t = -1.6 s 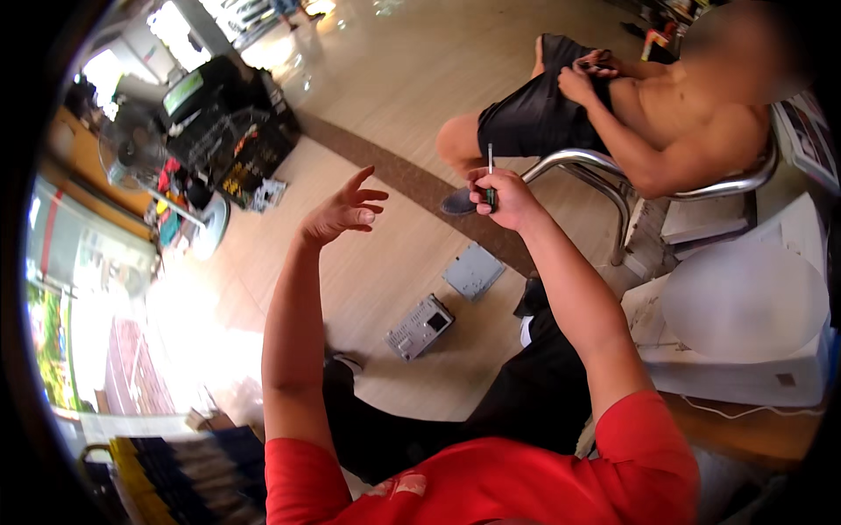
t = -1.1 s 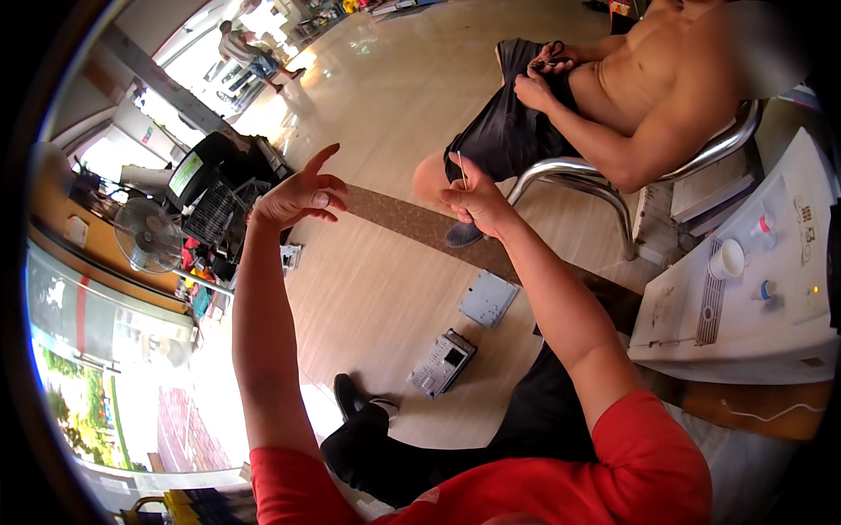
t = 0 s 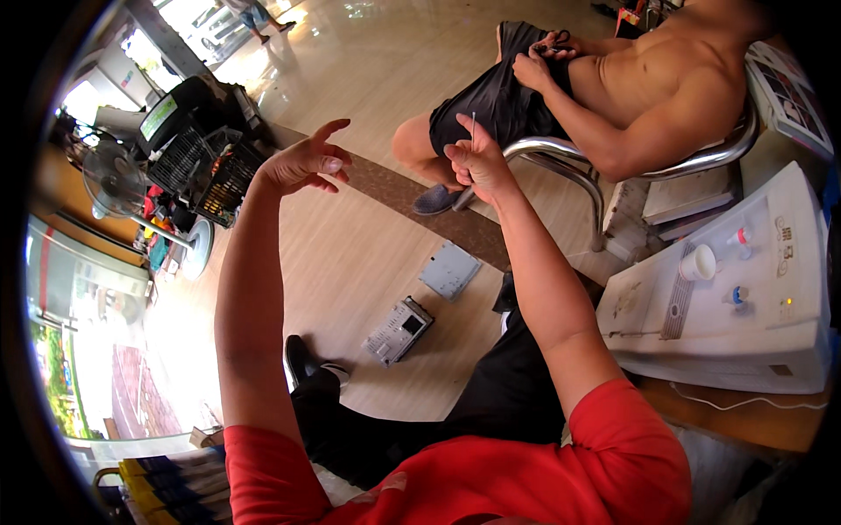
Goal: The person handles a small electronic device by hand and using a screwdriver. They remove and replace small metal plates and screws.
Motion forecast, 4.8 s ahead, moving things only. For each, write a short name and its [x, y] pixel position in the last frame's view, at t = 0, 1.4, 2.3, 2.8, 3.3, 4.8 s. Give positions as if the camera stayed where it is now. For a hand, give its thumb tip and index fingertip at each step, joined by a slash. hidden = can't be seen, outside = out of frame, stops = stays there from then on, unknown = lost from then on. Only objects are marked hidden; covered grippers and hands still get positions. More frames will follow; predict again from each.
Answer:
green-handled screwdriver: [473, 142] hidden [411, 215] [396, 224] hidden [379, 278]
left hand: [342, 164]/[350, 124] [441, 279]/[456, 276] [443, 384]/[441, 360] [424, 380]/[434, 357] [347, 173]/[349, 119] [365, 299]/[366, 290]
right hand: [447, 148]/[458, 119] [455, 173]/[467, 155] [392, 228]/[406, 202] [375, 235]/[387, 204] [423, 175]/[426, 139] [376, 293]/[376, 292]

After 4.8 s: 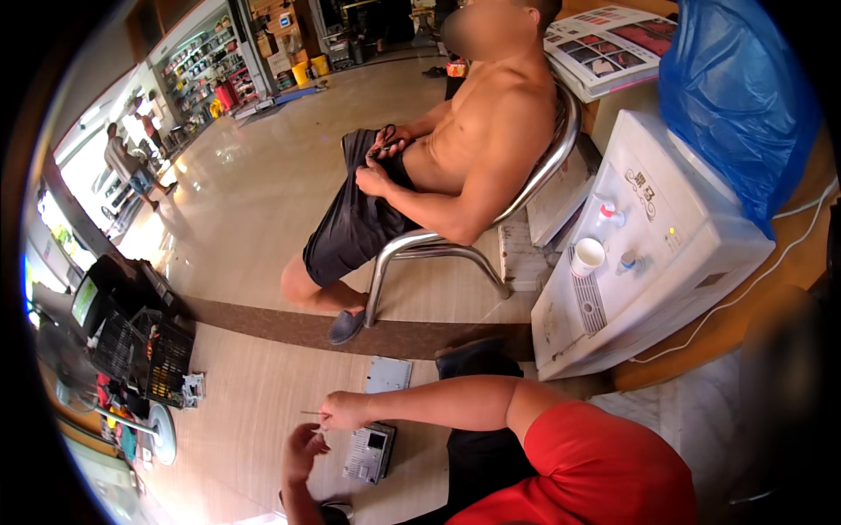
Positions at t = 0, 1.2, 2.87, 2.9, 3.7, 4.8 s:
green-handled screwdriver: [323, 413] [330, 443] [316, 367] [316, 367] [317, 368] [309, 382]
left hand: [320, 435]/[318, 427] [321, 440]/[342, 427] [343, 453]/[344, 456] [340, 453]/[341, 456] [362, 462]/[358, 463] [377, 451]/[362, 440]
right hand: [326, 427]/[327, 426] [338, 446]/[342, 447] [309, 383]/[309, 382] [308, 383]/[308, 382] [309, 382]/[312, 382] [309, 391]/[309, 389]

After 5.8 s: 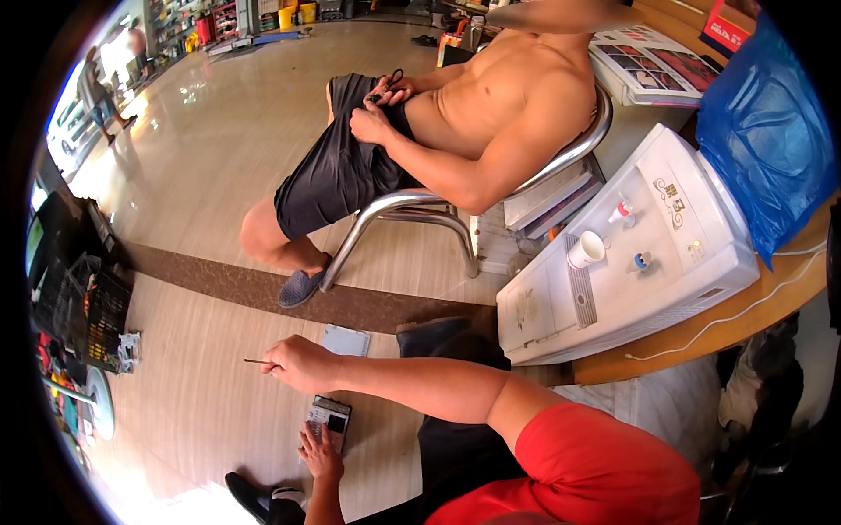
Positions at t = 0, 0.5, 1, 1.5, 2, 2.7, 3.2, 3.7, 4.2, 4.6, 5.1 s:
green-handled screwdriver: [269, 364] [270, 350] [277, 361] [280, 357] [283, 361] [281, 354] [284, 407] [292, 424] [264, 388] [249, 392] [257, 393]
left hand: [341, 456]/[322, 427] [334, 445]/[318, 418] [342, 452]/[324, 425] [344, 448]/[328, 421] [340, 437]/[330, 420] [379, 441]/[360, 414] [276, 416]/[291, 411] [296, 430]/[302, 435] [263, 409]/[273, 410] [251, 414]/[263, 414] [260, 411]/[270, 412]
right hand: [274, 374]/[270, 369] [269, 367]/[272, 362] [271, 376]/[277, 371] [276, 373]/[284, 368] [275, 378]/[285, 372] [272, 369]/[274, 372] [288, 418]/[286, 413] [310, 441]/[301, 428] [274, 401]/[265, 392] [261, 399]/[253, 395] [270, 401]/[260, 394]

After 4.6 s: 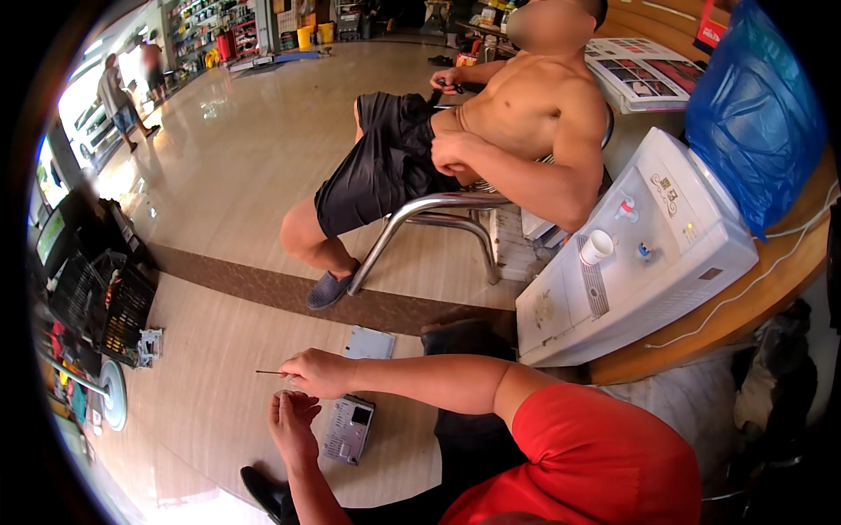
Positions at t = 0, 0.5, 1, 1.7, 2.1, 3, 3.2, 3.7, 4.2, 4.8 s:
green-handled screwdriver: [282, 373] [289, 375] [290, 375] [289, 380] [290, 378] [296, 379] [296, 383] [297, 393] [289, 387] [287, 394]
left hand: [282, 394]/[294, 395] [292, 391]/[302, 393] [294, 390]/[297, 389] [284, 393]/[289, 392] [288, 394]/[285, 395] [304, 397]/[301, 394] [297, 398]/[295, 394] [282, 397]/[283, 394] [262, 401]/[262, 399] [258, 405]/[258, 401]
right hand: [294, 379]/[286, 377] [302, 383]/[292, 377] [305, 381]/[292, 373] [301, 385]/[295, 377] [303, 384]/[295, 375] [306, 382]/[297, 375] [307, 387]/[294, 382] [309, 399]/[302, 394] [304, 392]/[296, 387] [303, 397]/[295, 392]

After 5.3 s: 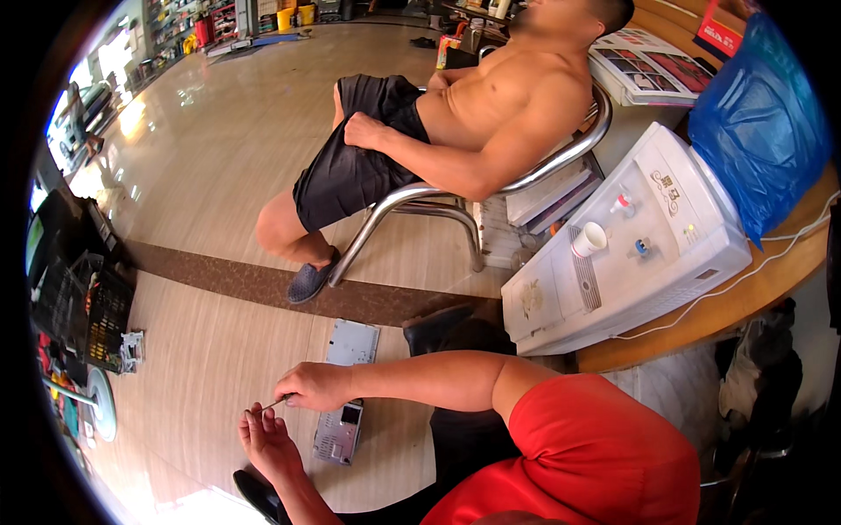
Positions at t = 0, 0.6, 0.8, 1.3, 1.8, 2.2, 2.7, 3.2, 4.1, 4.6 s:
green-handled screwdriver: [277, 402] [276, 406] [282, 404] [301, 405] [306, 401] [303, 406] [305, 409] stops
left hand: [245, 416]/[247, 411] [254, 416]/[256, 411] [252, 414]/[254, 411] [271, 410]/[273, 410] [276, 404]/[279, 404] [273, 412]/[276, 409] [275, 415]/[277, 415] [279, 419]/[281, 417] [271, 423]/[277, 423] [273, 424]/[277, 422]
right hand: [294, 406]/[285, 401] [290, 412]/[282, 407] [288, 346]/[262, 318] [455, 165]/[471, 122] [459, 165]/[468, 129] [459, 160]/[476, 115] [452, 163]/[468, 120] [461, 163]/[479, 116] [345, 330]/[315, 335] [347, 277]/[317, 233]

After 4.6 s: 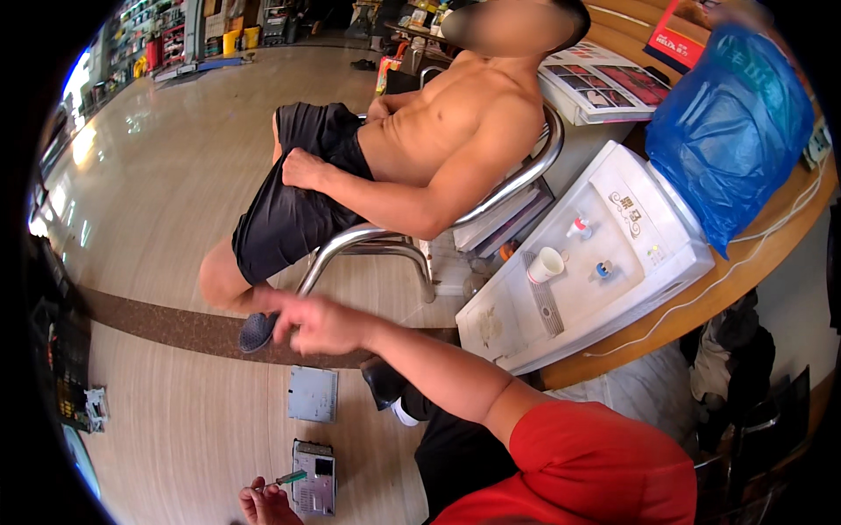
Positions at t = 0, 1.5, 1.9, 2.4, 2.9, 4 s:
right hand: [298, 340]/[261, 294] [312, 400]/[292, 401] [311, 407]/[291, 408] [312, 406]/[294, 407] [313, 409]/[296, 409] [321, 377]/[308, 372]

